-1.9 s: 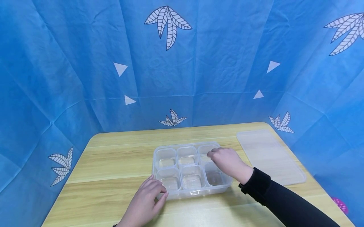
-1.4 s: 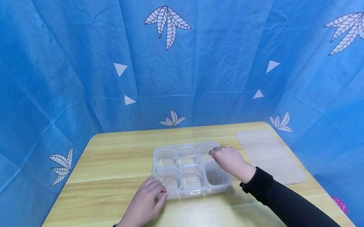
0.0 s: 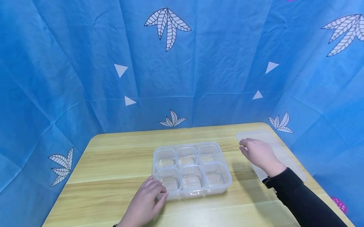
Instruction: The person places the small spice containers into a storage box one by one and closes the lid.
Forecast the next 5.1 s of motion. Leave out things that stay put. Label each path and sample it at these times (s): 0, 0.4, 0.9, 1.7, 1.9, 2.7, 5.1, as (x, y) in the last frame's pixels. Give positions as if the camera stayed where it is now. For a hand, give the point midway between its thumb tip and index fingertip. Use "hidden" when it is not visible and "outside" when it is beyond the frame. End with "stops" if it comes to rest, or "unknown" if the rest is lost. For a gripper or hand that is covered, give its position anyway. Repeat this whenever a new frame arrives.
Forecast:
translucent plastic lid: (269, 156) (269, 156) (269, 156) (269, 156) (269, 156) (268, 157) (262, 160)
right hand: (237, 148) (247, 147) (259, 147) (270, 149) (271, 151) (271, 155) (279, 158)

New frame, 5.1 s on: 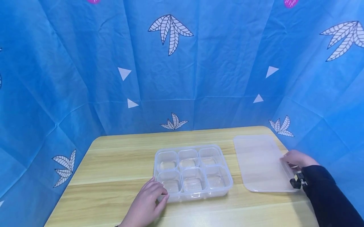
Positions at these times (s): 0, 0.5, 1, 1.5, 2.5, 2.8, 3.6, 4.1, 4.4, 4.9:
translucent plastic lid: (263, 163) (263, 159) (261, 149) (254, 145) (236, 132) (222, 133) (207, 145) (199, 150) (197, 153) (196, 157)
left hand: (163, 197) (163, 197) (163, 198) (163, 198) (163, 198) (163, 198) (164, 196) (162, 193) (161, 191) (149, 185)
right hand: (280, 161) (276, 153) (270, 139) (264, 136) (246, 130) (235, 133) (208, 144) (202, 151) (200, 155) (197, 163)

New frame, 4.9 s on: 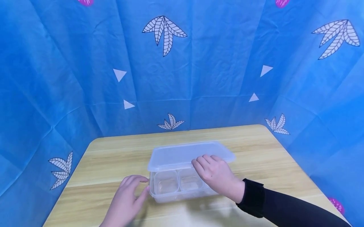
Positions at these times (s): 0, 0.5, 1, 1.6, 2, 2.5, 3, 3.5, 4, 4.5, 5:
translucent plastic lid: (191, 156) (190, 161) (189, 166) stops
left hand: (145, 185) (138, 180) (144, 181) (150, 184) (150, 184) (147, 176) (147, 169) (149, 168) stops
right hand: (192, 162) (191, 173) (193, 183) (194, 187) (191, 186) (200, 165) (209, 154) (213, 154) (215, 156) stops

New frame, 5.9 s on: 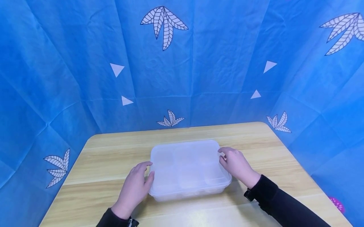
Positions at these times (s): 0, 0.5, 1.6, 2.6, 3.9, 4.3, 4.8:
left hand: (149, 168) (149, 167) (148, 169) (148, 169) (147, 167) (146, 164) (146, 160)
right hand: (216, 155) (217, 155) (216, 155) (217, 156) (216, 152) (214, 148) (213, 147)

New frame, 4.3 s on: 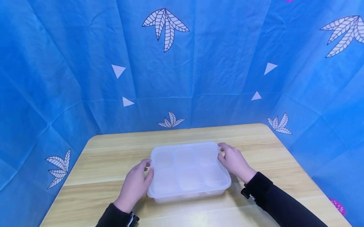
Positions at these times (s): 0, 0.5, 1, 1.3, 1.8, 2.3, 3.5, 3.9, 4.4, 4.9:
left hand: (147, 165) (146, 161) (148, 160) (148, 160) (148, 160) (147, 160) (147, 161) (146, 168) (148, 178) (147, 181)
right hand: (215, 150) (214, 148) (213, 148) (213, 148) (212, 148) (212, 148) (212, 148) (211, 145) (208, 143) (207, 143)

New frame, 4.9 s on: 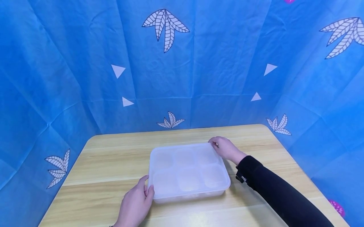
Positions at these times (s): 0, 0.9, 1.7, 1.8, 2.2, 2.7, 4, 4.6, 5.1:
left hand: (146, 181) (144, 165) (150, 150) (151, 149) (155, 145) (160, 140) (164, 138) (161, 141) (161, 149)
right hand: (206, 144) (215, 151) (223, 169) (223, 171) (222, 179) (218, 185) (216, 187) (215, 185) (212, 161)

